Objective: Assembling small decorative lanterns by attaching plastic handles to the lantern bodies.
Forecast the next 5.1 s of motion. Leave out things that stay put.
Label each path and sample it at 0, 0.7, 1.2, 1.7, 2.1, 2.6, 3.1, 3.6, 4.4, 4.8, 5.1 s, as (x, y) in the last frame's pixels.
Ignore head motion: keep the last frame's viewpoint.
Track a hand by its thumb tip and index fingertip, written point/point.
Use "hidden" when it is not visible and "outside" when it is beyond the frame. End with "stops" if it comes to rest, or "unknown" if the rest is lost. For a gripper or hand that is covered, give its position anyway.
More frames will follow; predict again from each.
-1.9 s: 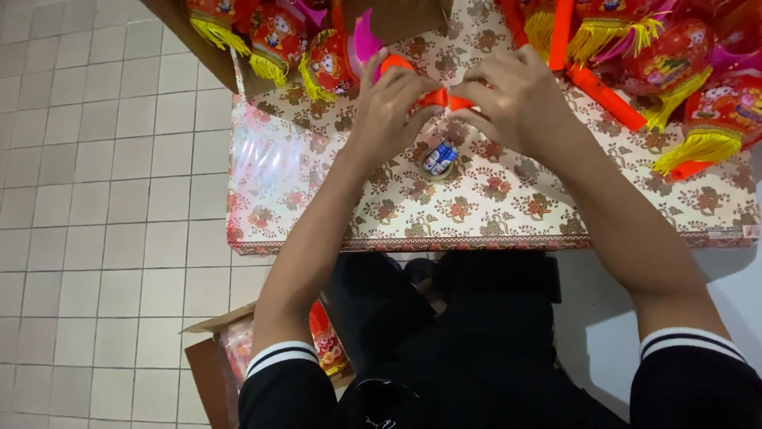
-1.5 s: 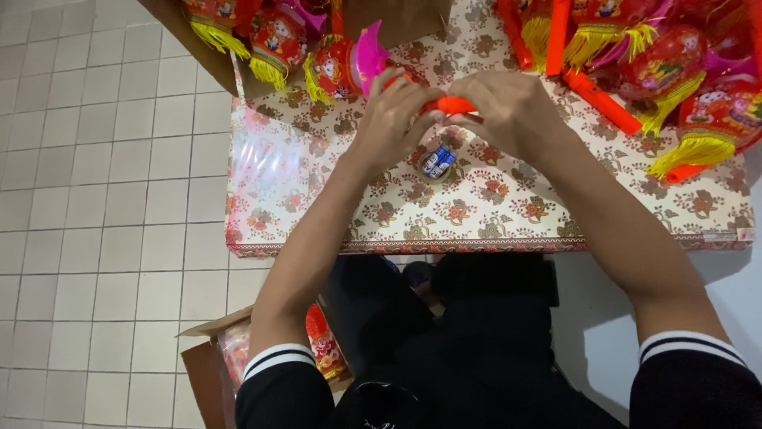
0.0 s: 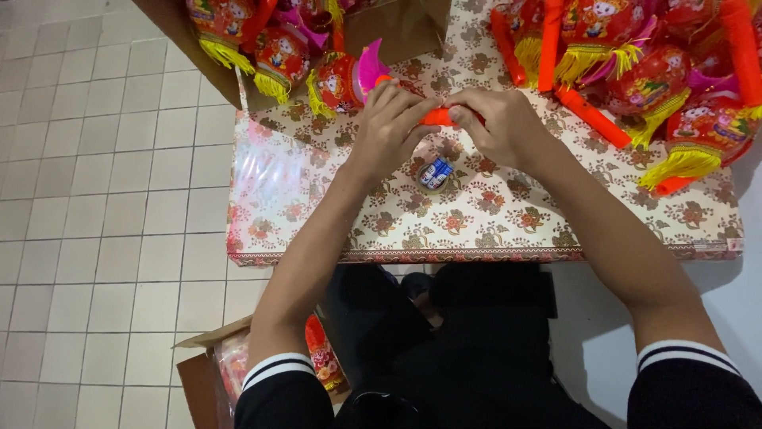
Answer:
red lantern with pink roof and yellow tassel: (348, 81) (345, 81) (345, 80) (344, 83) (345, 83) (347, 82) (349, 84) (360, 81) (405, 82) (428, 88) (422, 77)
orange plastic lantern handle: (448, 117) (449, 110) (452, 109) (447, 110) (447, 111) (448, 118) (446, 121) (458, 104) (475, 67) (477, 47) hidden
left hand: (441, 125)/(439, 103) (435, 119)/(429, 101) (435, 122)/(427, 100) (436, 123)/(428, 100) (436, 123)/(429, 100) (439, 121)/(437, 107) (439, 135)/(431, 113) (337, 64)/(341, 35) (396, 83)/(386, 55) (427, 107)/(407, 75) (423, 98)/(395, 72)
right hand: (451, 112)/(446, 104) (445, 127)/(454, 97) (454, 119)/(457, 99) (460, 104)/(459, 104) (448, 115)/(456, 103) (448, 108)/(443, 112) (438, 121)/(445, 118) (461, 88)/(451, 105) (475, 74)/(484, 36) (457, 92)/(462, 83) (455, 102)/(452, 105)

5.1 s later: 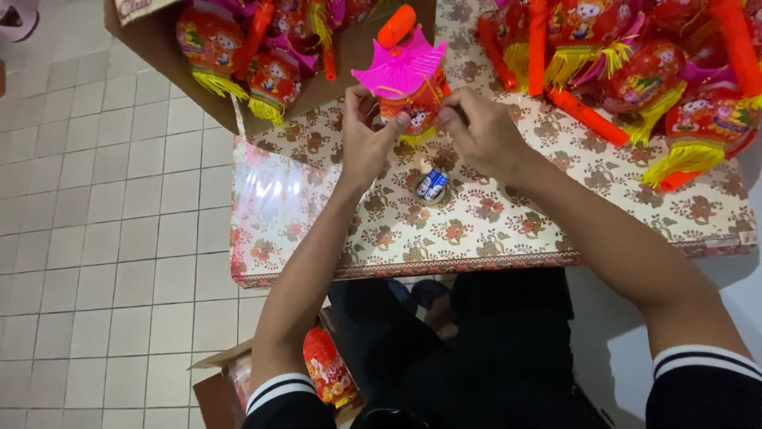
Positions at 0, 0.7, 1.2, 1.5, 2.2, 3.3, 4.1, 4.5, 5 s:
red lantern with pink roof and yellow tassel: (408, 93) (397, 85) (414, 94) (400, 84) (412, 98) (364, 71) (383, 76) (401, 81) (406, 81)
left hand: (409, 115)/(381, 90) (388, 112)/(359, 74) (438, 137)/(391, 82) (415, 121)/(374, 79) (393, 134)/(402, 86) (336, 105)/(336, 64) (379, 105)/(382, 97) (401, 118)/(365, 72) (417, 129)/(370, 76)
right hand: (443, 115)/(441, 118) (454, 114)/(465, 119) (440, 118)/(446, 114) (417, 156)/(429, 159) (461, 104)/(459, 111) (433, 147)/(429, 141) (445, 118)/(444, 123) (445, 119)/(448, 113) (434, 132)/(433, 113)

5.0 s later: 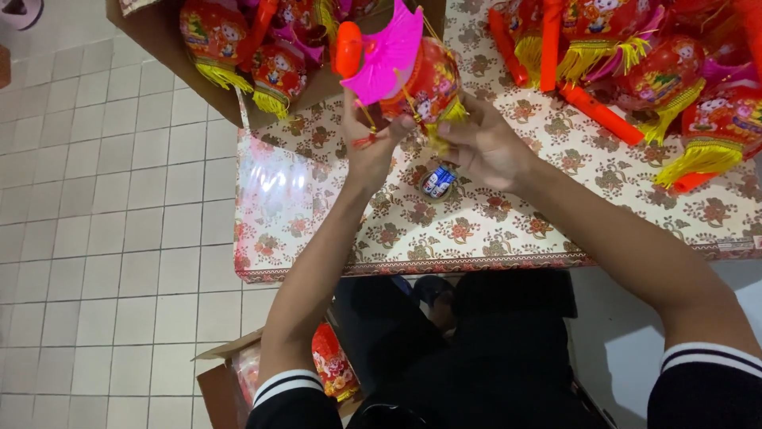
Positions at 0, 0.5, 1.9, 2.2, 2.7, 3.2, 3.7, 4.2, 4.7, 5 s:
red lantern with pink roof and yellow tassel: (412, 74) (386, 64) (413, 73) (391, 68) (391, 66) (419, 114) (408, 94) (406, 86) (442, 68) (565, 45)
orange plastic lantern handle: hidden hidden hidden hidden hidden hidden (479, 69) (496, 50) (525, 30) (631, 38)
left hand: (422, 124)/(375, 67) (384, 109)/(360, 72) (394, 108)/(383, 77) (372, 114)/(370, 78) (381, 104)/(372, 74) (376, 145)/(391, 114) (371, 110)/(393, 85) (378, 98)/(383, 69) (409, 80)/(409, 54) (539, 49)/(521, 19)
right hand: (439, 127)/(439, 107) (440, 130)/(440, 120) (451, 123)/(443, 91) (450, 117)/(448, 108) (451, 113)/(453, 106) (426, 137)/(442, 70) (481, 73)/(459, 60) (492, 63)/(477, 50) (549, 43)/(512, 79) (615, 53)/outside

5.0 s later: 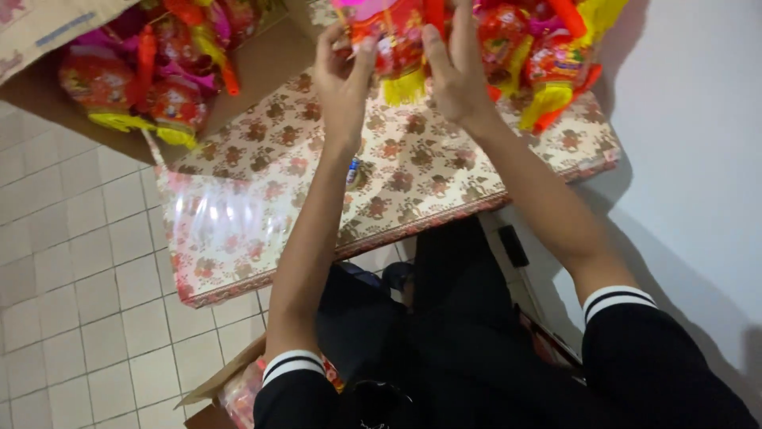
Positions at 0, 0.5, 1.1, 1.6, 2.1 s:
red lantern with pink roof and yellow tassel: (391, 33) (493, 4) outside (481, 11) hidden
orange plastic lantern handle: (435, 18) (544, 7) hidden hidden hidden
left hand: (372, 40)/(357, 19) (505, 22)/outside (503, 18)/outside (476, 36)/outside (376, 82)/(355, 32)
right hand: (427, 32)/outside (527, 7)/outside (501, 19)/outside (493, 30)/outside (356, 54)/(338, 7)

